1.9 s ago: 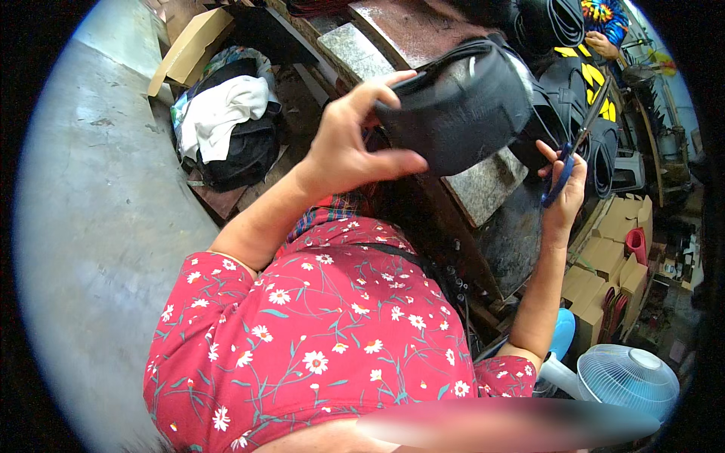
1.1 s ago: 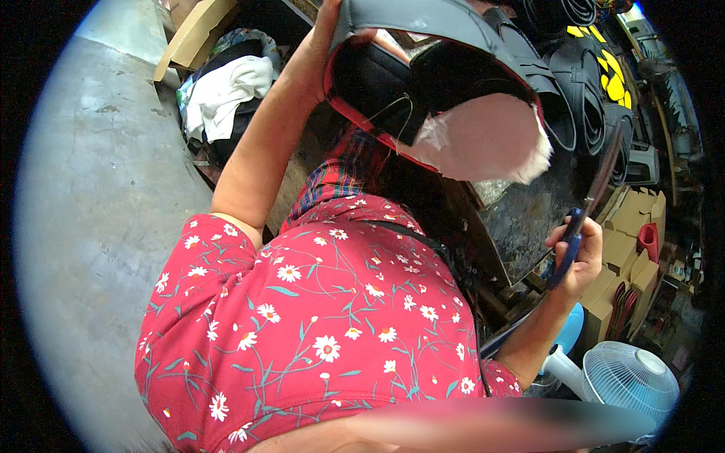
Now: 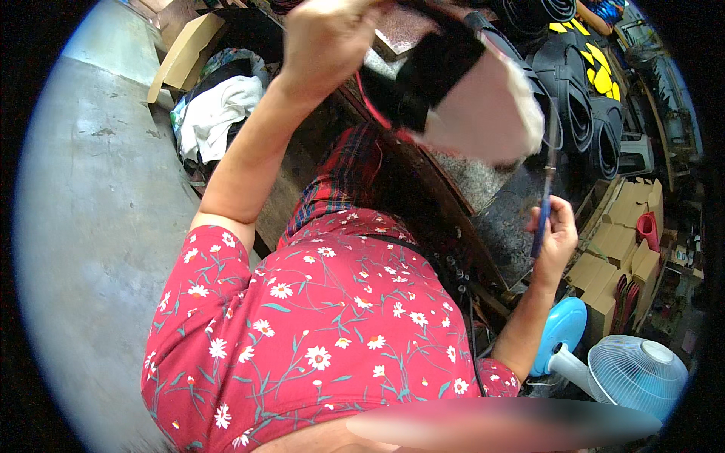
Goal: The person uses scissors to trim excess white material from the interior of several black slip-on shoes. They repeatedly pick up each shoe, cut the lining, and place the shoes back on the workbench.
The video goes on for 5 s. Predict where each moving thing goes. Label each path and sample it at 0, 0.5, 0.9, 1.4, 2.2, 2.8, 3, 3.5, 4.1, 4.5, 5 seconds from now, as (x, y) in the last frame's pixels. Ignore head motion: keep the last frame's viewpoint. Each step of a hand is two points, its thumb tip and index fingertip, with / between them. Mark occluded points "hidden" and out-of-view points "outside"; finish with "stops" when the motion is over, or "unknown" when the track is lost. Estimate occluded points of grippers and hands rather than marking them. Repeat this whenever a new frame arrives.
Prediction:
blue-handled scissors: (548, 183) (534, 174) (538, 135) (551, 126) (533, 100) (522, 96) (527, 97) (519, 98) (570, 192) (518, 169) (521, 174)
black loafer upper with white lining and red edge: (447, 85) (453, 76) (460, 77) (462, 89) (459, 81) (455, 86) (455, 87) (455, 90) (457, 145) stops
left hand: (387, 15)/outside (399, 99)/(398, 70) (424, 102)/(424, 81) (458, 66)/(477, 58) (452, 43)/(454, 34) (456, 59)/(458, 55) (452, 52)/(461, 44) (458, 56)/(458, 47) (420, 79)/(431, 68) (453, 78)/(469, 69) (460, 117)/(463, 110)
right hand: (536, 208)/(543, 197) (524, 204)/(534, 191) (545, 179)/(565, 158) (573, 166)/(585, 143) (563, 138)/(576, 120) (551, 132)/(565, 111) (559, 133)/(571, 110) (551, 131)/(563, 108) (566, 230)/(584, 203) (528, 190)/(542, 178) (536, 202)/(550, 185)

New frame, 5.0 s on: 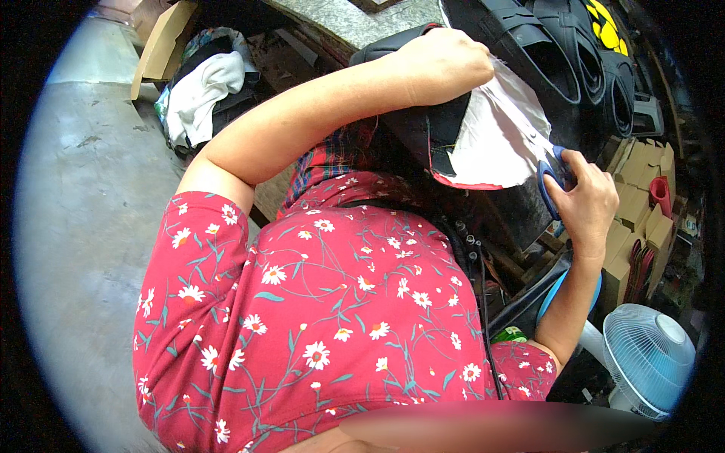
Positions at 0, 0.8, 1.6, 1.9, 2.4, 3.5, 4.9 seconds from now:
blue-handled scissors: (535, 144) (511, 120) (509, 127) (515, 139) (504, 134) (533, 132) (539, 149)
black loafer upper with white lining and red edge: (467, 113) (456, 104) (453, 105) (464, 110) (448, 96) (460, 95) (469, 115)
left hand: (467, 79)/(470, 71) (457, 58)/(452, 49) (458, 44)/(456, 35) (450, 85)/(448, 80) (450, 62)/(447, 54) (440, 35)/(445, 27) (486, 100)/(477, 90)
right hand: (550, 176)/(566, 159) (532, 155)/(547, 145) (524, 160)/(544, 153) (525, 172)/(545, 165) (517, 162)/(536, 156) (550, 174)/(565, 149) (557, 187)/(571, 168)

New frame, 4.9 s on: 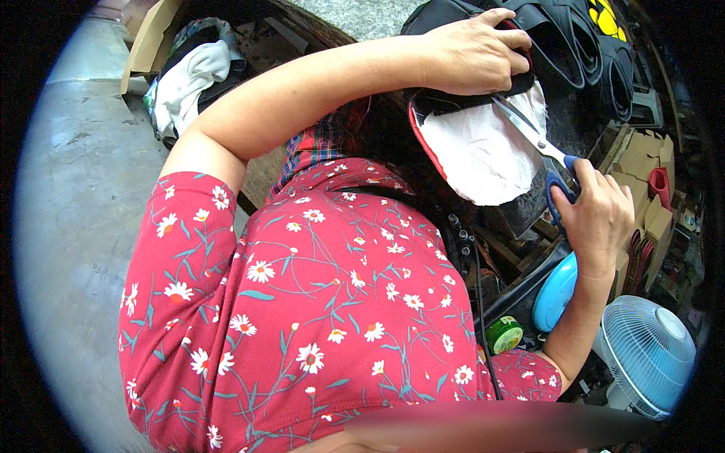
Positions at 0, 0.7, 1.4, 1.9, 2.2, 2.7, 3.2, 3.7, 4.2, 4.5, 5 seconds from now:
blue-handled scissors: (545, 147) (540, 147) (534, 151) (549, 150) (553, 144) (562, 126) (529, 144) (517, 143) (535, 149) (537, 158) (564, 175)
black loafer upper with white lining and red edge: (476, 106) (476, 104) (477, 104) (494, 92) (487, 100) (498, 99) (494, 81) (501, 96) (504, 91) (503, 85) (503, 84)
left hand: (495, 92)/(485, 82) (494, 88)/(493, 82) (498, 86)/(497, 77) (492, 151)/(477, 89) (498, 224)/(503, 193) (453, 141)/(474, 118) (447, 94)/(455, 66) (448, 95)/(451, 90) (458, 98)/(459, 94) (458, 94)/(463, 90) (458, 120)/(466, 101)
right hand: (561, 187)/(577, 169) (554, 184)/(575, 174) (543, 184)/(564, 175) (530, 171)/(544, 173) (517, 161)/(533, 154) (532, 136)/(548, 133) (532, 172)/(552, 169) (519, 169)/(538, 164) (535, 171)/(553, 165) (531, 177)/(554, 172) (555, 202)/(573, 181)

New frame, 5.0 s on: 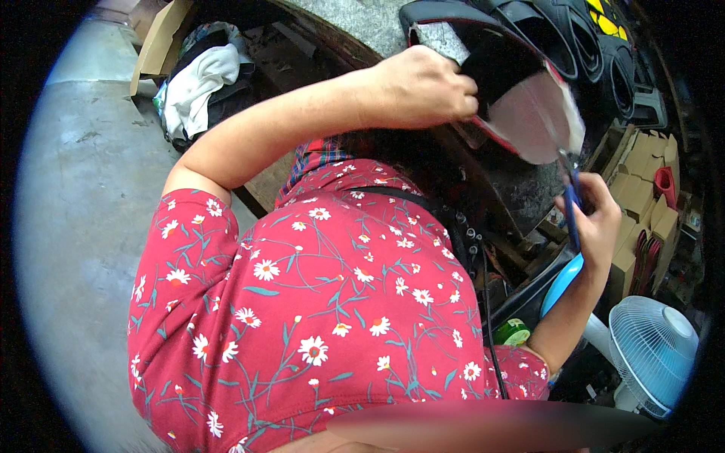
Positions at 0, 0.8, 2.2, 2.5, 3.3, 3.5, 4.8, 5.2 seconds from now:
blue-handled scissors: (568, 172) (563, 167) (513, 157) (498, 143) (603, 192) (560, 174) stops
black loafer upper with white lining and red edge: (504, 82) (495, 97) (484, 87) (483, 88) (481, 69) (466, 18) (423, 56) (453, 79)
left hand: (461, 118)/(469, 100) (505, 48)/(509, 58) (452, 93)/(449, 88) (456, 92)/(458, 84) (456, 124)/(473, 103) outside (359, 13)/(386, 7) (406, 33)/(426, 28)
right hand: (560, 198)/(577, 177) (568, 216)/(594, 194) (525, 191)/(543, 175) (515, 184)/(530, 166) (579, 208)/(589, 203) (558, 203)/(571, 201) (554, 182)/(563, 178) (497, 129)/(508, 120)

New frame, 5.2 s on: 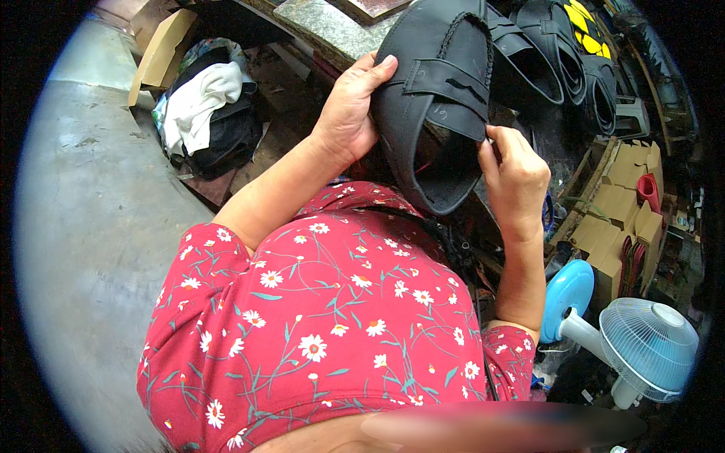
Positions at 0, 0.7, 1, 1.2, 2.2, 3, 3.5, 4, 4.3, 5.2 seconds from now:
black loafer upper with white lining and red edge: (436, 96) (425, 95) (384, 40) (371, 47) hidden (353, 54) (355, 59) (357, 63) (366, 65) (364, 68)
nested stack of black loafer uppers: (598, 96) (598, 96) (598, 96) (598, 96) (609, 73) (613, 104) (619, 109) (607, 60) (603, 81) (603, 81)
left hand: (391, 58)/(409, 51) (372, 56)/(392, 51) (311, 30)/(332, 18) (308, 38)/(324, 28) unknown
right hand: (480, 140)/(490, 130) (514, 169)/(514, 140) (526, 168)/(534, 146) (552, 139)/(566, 114) (583, 103)/(604, 90) (623, 155)/(628, 141) (630, 163)/(635, 150) (588, 95)/(603, 78) (560, 82)/(577, 68) (582, 119)/(594, 98)

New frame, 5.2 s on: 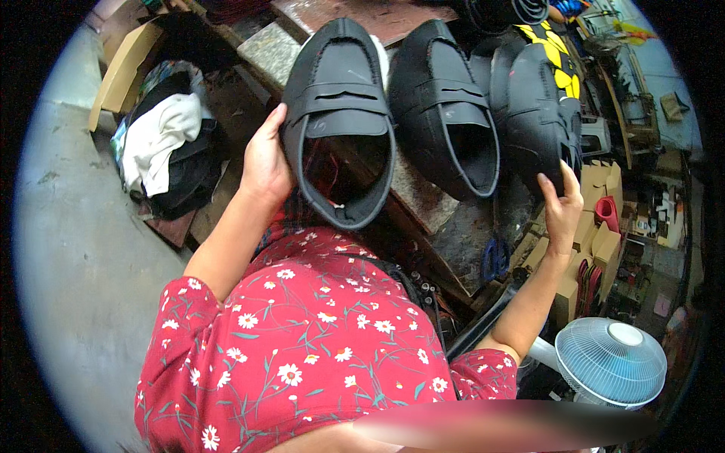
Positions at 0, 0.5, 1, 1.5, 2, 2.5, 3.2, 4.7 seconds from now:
black loafer upper with white lining and red edge: (340, 117) (364, 117) (358, 119) (367, 116) (447, 124) (460, 126) (406, 81) (412, 129)
black loafer upper: (444, 109) (444, 109) (449, 115) (475, 118) (529, 163) (543, 153) (456, 128) (405, 95)
nested stack of black loafer uppers: (530, 116) (527, 95) (511, 101) stops
left hand: (279, 104)/(307, 97) (287, 106)/(311, 99) (284, 110)/(304, 100) (293, 103)/(312, 94) (395, 123)/(391, 78) (401, 156)/(411, 138) (390, 137)/(399, 113) unknown
right hand: (538, 173)/(552, 154) (525, 132)/(545, 115) (455, 192)/(466, 172) (471, 194)/(482, 181) (484, 272)/(526, 240) (512, 241)/(534, 219) (448, 222)/(457, 193) unknown

